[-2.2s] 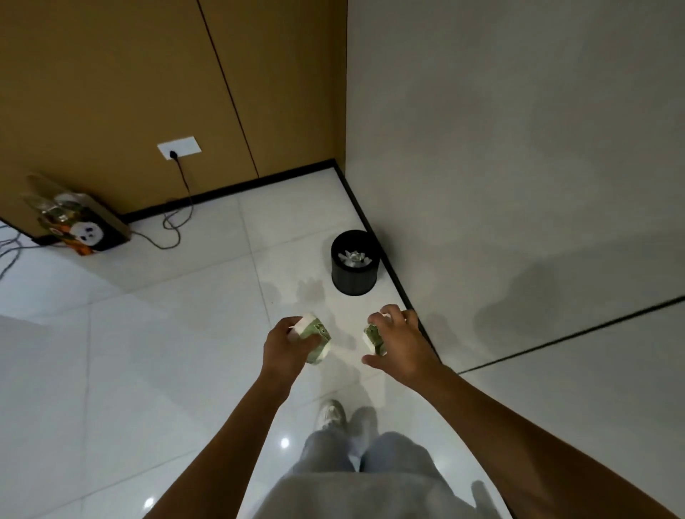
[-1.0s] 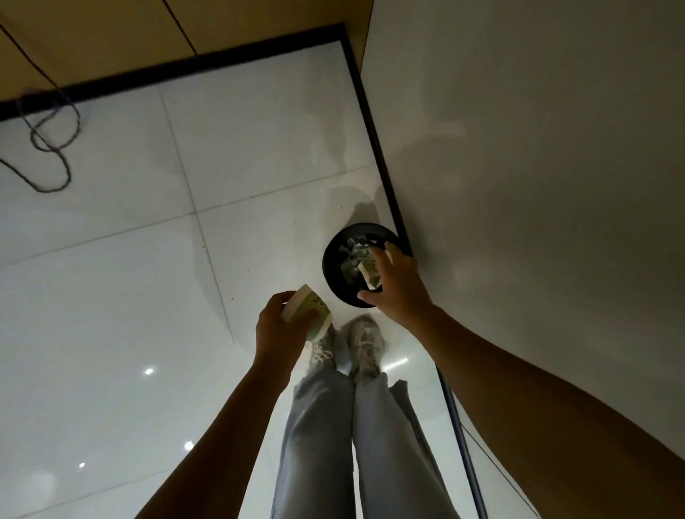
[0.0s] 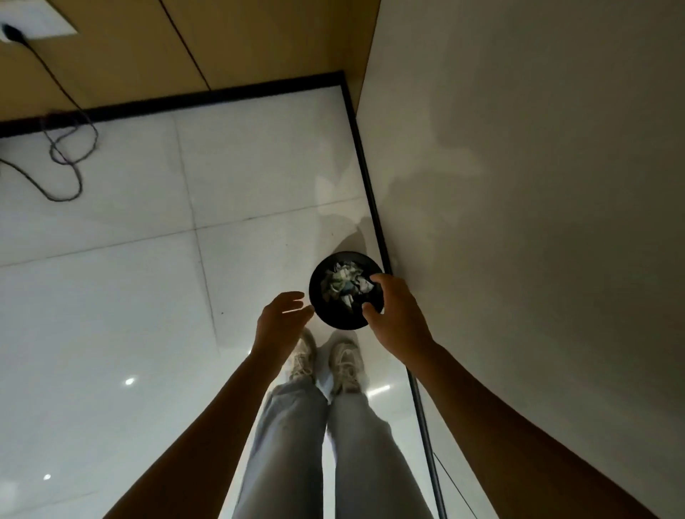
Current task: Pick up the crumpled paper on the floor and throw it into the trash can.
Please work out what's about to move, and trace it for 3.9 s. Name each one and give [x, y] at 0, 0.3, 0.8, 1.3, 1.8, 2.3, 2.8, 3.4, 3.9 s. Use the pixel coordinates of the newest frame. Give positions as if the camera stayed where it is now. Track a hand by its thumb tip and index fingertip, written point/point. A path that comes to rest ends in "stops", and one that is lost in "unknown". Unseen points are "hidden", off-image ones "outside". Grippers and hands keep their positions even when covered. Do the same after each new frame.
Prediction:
left hand: [313, 305]/[305, 295] [190, 388]/[175, 360] outside unknown
right hand: [364, 301]/[371, 272] [264, 342]/[260, 294] outside unknown

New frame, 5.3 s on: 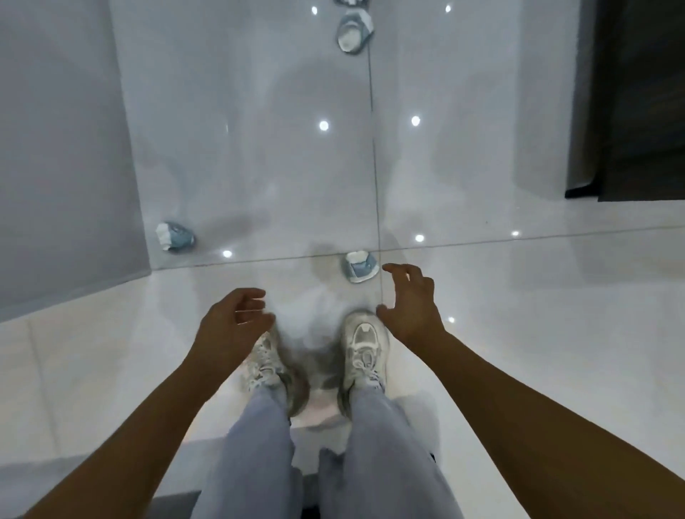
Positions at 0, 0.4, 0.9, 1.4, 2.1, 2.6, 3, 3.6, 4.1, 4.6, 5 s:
crumpled blue and white paper cup: [361, 266] [351, 270] [273, 269] [167, 284] [163, 281] [191, 202] hidden hidden hidden hidden hidden
crumpled blue and white paper cup: [175, 237] [175, 237] [175, 237] [175, 237] [196, 254] [359, 205] hidden hidden hidden hidden hidden
left hand: [273, 315]/[269, 293] [274, 299]/[272, 286] [281, 274]/[265, 246] [186, 277]/[157, 266] [182, 276]/[153, 265] [237, 223]/[172, 146] unknown
right hand: [381, 304]/[387, 264] [367, 284]/[343, 256] [265, 292]/[264, 237] [209, 290]/[193, 233] [206, 256]/[190, 238] [346, 234]/[343, 148] unknown

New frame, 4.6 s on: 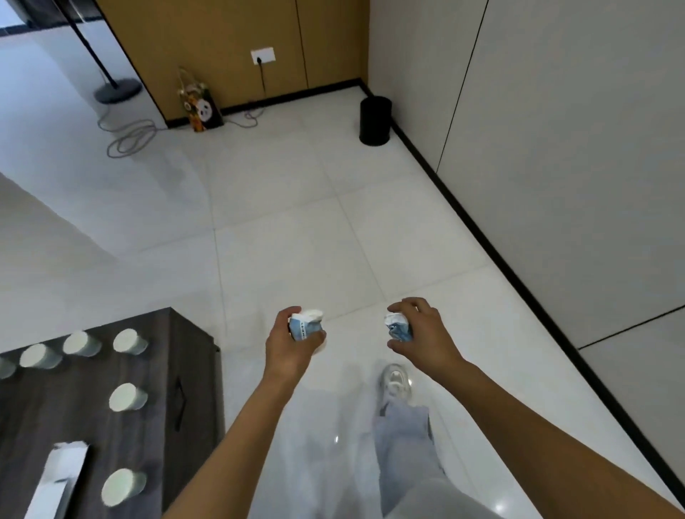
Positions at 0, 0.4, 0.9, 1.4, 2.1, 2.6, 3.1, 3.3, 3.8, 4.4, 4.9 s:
crumpled blue and white paper cup: [305, 324] [351, 180] [351, 89] [374, 39] [359, 16] [359, 45] [367, 60] [373, 61] hidden hidden hidden
crumpled blue and white paper cup: [398, 326] [415, 174] [397, 87] [411, 44] [386, 22] [383, 47] hidden hidden hidden hidden hidden
left hand: [323, 331]/[303, 310] [364, 184]/[349, 172] [361, 91]/[351, 84] [382, 41]/[374, 36] [365, 15]/[357, 15] [364, 44]/[357, 46] [372, 58]/[364, 61] [379, 59]/[370, 62] [367, 51]/[359, 55] [330, 20]/[319, 21] [323, 45]/[311, 50]
right hand: [391, 341]/[388, 309] [408, 186]/[407, 165] [392, 95]/[393, 82] [406, 51]/[409, 41] [382, 25]/[383, 21] [379, 50]/[382, 48] [380, 61]/[382, 61] [384, 55]/[388, 55] [378, 42]/[377, 41] [329, 14]/[319, 9] [311, 35]/[295, 26]

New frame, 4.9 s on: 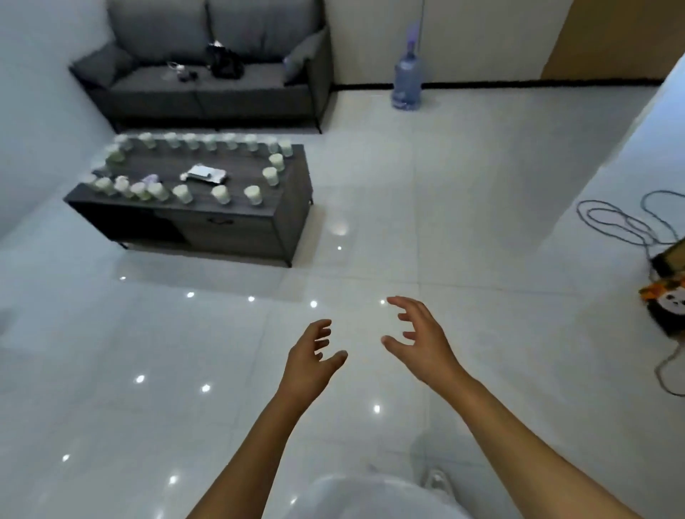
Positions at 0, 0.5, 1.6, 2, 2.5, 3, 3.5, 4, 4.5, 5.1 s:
left hand: [346, 352]/[333, 321] [203, 281]/[187, 271] outside outside outside outside outside outside [38, 184]/[42, 183] [67, 200]/[70, 201]
right hand: [381, 336]/[386, 299] [223, 267]/[214, 240] [9, 201]/[1, 186] outside outside outside outside outside/[12, 132] [62, 186]/[74, 186] [79, 207]/[88, 204]

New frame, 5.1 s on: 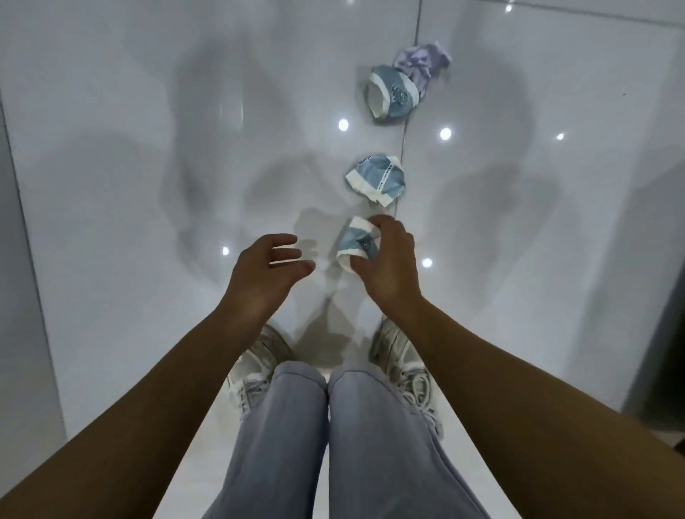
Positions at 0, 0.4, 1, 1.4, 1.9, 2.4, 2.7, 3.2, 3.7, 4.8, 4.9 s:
crumpled blue and white paper cup: [359, 244] [315, 250] [270, 222] [272, 220] hidden hidden hidden hidden hidden hidden hidden
crumpled blue and white paper cup: [377, 179] [377, 179] [361, 178] [365, 194] hidden hidden hidden hidden hidden hidden hidden
left hand: [313, 259]/[299, 235] [338, 260]/[323, 215] [286, 209]/[261, 191] [287, 186]/[253, 176] unknown
right hand: [345, 253]/[368, 218] [305, 278]/[322, 219] [375, 200]/[360, 153] [365, 226]/[373, 159] unknown

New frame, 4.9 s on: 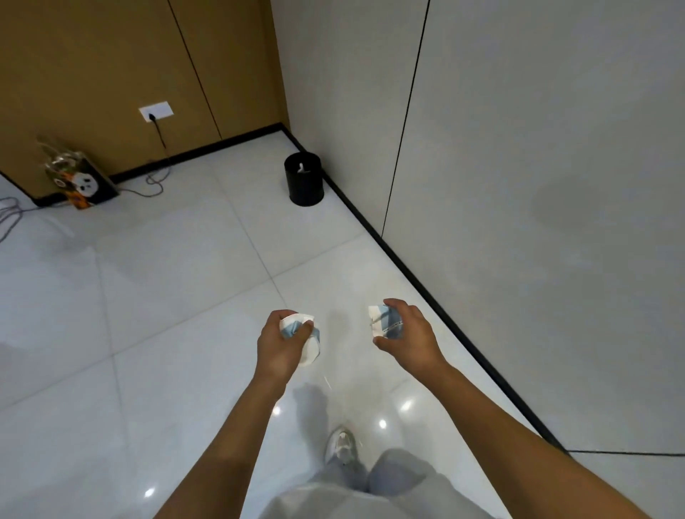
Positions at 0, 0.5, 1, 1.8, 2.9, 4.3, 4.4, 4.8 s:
crumpled blue and white paper cup: [301, 335] [302, 186] [279, 112] [270, 94] [292, 132] hidden hidden hidden
crumpled blue and white paper cup: [385, 321] [358, 187] [324, 114] [301, 94] [299, 130] hidden hidden hidden
left hand: [308, 321]/[297, 315] [307, 177]/[299, 177] [281, 105]/[276, 106] [273, 89]/[267, 93] [296, 129]/[291, 137] [217, 166]/[206, 171] [231, 187]/[221, 194] [254, 314]/[248, 330]
right hand: [374, 338]/[384, 300] [349, 195]/[356, 175] [317, 118]/[322, 105] [298, 95]/[300, 89] [305, 119]/[309, 117] [204, 156]/[176, 160] [210, 178]/[182, 185] [213, 310]/[183, 337]

